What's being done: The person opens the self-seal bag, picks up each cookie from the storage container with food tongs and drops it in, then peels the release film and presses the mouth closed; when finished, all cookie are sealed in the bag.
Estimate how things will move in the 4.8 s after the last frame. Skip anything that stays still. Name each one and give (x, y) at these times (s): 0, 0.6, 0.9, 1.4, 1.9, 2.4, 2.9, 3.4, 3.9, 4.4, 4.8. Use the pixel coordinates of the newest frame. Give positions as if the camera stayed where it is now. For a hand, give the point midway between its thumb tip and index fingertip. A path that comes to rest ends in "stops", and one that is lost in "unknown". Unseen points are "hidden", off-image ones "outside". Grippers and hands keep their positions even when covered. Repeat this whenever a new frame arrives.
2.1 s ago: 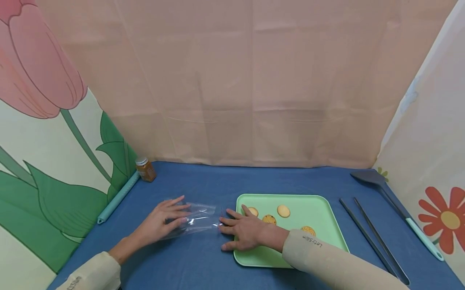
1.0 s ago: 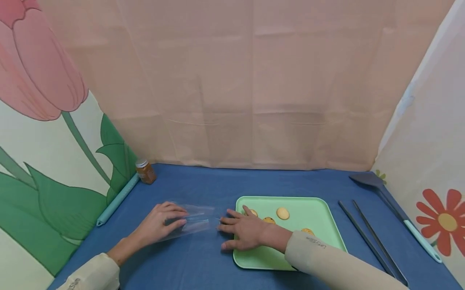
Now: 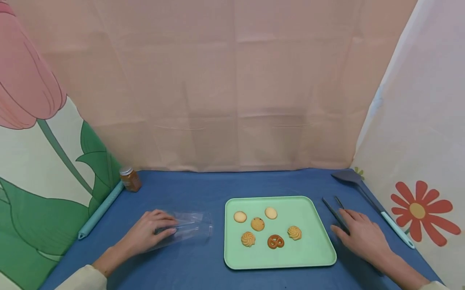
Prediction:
metal food tongs: (352, 234) (354, 236) (354, 236) (356, 226) (343, 204) (312, 210) (291, 217) (281, 221) stops
right hand: (332, 220) (348, 233) (349, 232) (354, 227) (335, 204) (302, 208) (282, 217) (273, 222) stops

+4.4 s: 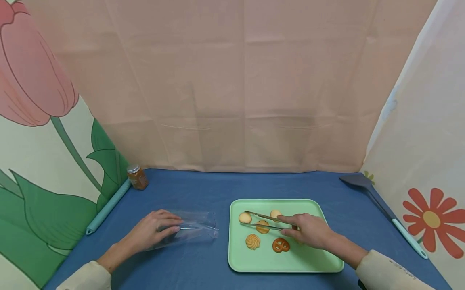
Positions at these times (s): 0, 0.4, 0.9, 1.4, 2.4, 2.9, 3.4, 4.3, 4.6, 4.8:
metal food tongs: (286, 224) (286, 224) (285, 222) (277, 221) (255, 228) (240, 230) (228, 229) (218, 231) stops
pale plain round cookie: (245, 217) (246, 218) (245, 214) (235, 215) (211, 228) (196, 231) (185, 231) (176, 233) stops
right hand: (275, 225) (275, 224) (277, 222) (269, 222) (245, 230) (229, 231) (217, 231) (205, 233) (207, 232) (210, 232)

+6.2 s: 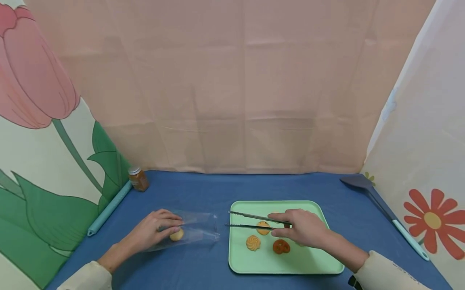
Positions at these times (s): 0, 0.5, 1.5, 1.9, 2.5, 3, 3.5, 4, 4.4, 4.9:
metal food tongs: (272, 224) (295, 225) (307, 234) (306, 234) (305, 234) (306, 234) (304, 230) (291, 228) (276, 229) (261, 230)
chocolate chip cookie: (263, 228) (263, 228) (263, 228) (263, 228) (263, 228) (264, 227) (261, 223) (248, 223) (231, 227) (216, 230)
right hand: (266, 226) (288, 228) (303, 235) (301, 235) (300, 236) (299, 235) (297, 232) (287, 230) (271, 232) (254, 231)

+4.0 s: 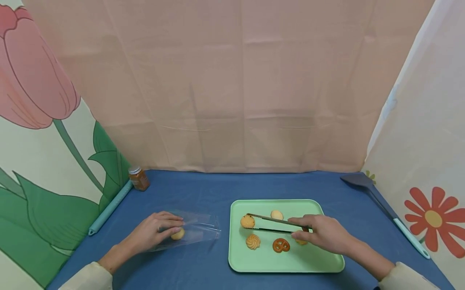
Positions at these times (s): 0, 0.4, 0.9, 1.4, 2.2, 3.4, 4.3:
metal food tongs: (291, 227) (275, 228) (261, 229) (251, 230) (229, 235) (215, 235) (243, 231)
chocolate chip cookie: (248, 222) (231, 226) (216, 229) (206, 231) (185, 238) (171, 239) (171, 240)
right hand: (286, 229) (271, 231) (254, 230) (243, 232) (221, 238) (204, 237) (236, 233)

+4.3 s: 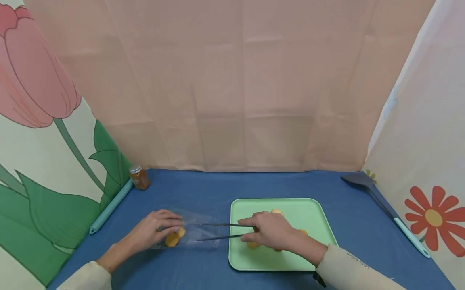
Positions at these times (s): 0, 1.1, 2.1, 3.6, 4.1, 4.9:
metal food tongs: (243, 230) (294, 242) (296, 242) (295, 240) (295, 234) (271, 231)
golden swirl butter cookie: (253, 243) (253, 243) (253, 243) (252, 237) (251, 229) (227, 229)
right hand: (236, 232) (292, 242) (293, 243) (293, 243) (292, 236) (268, 234)

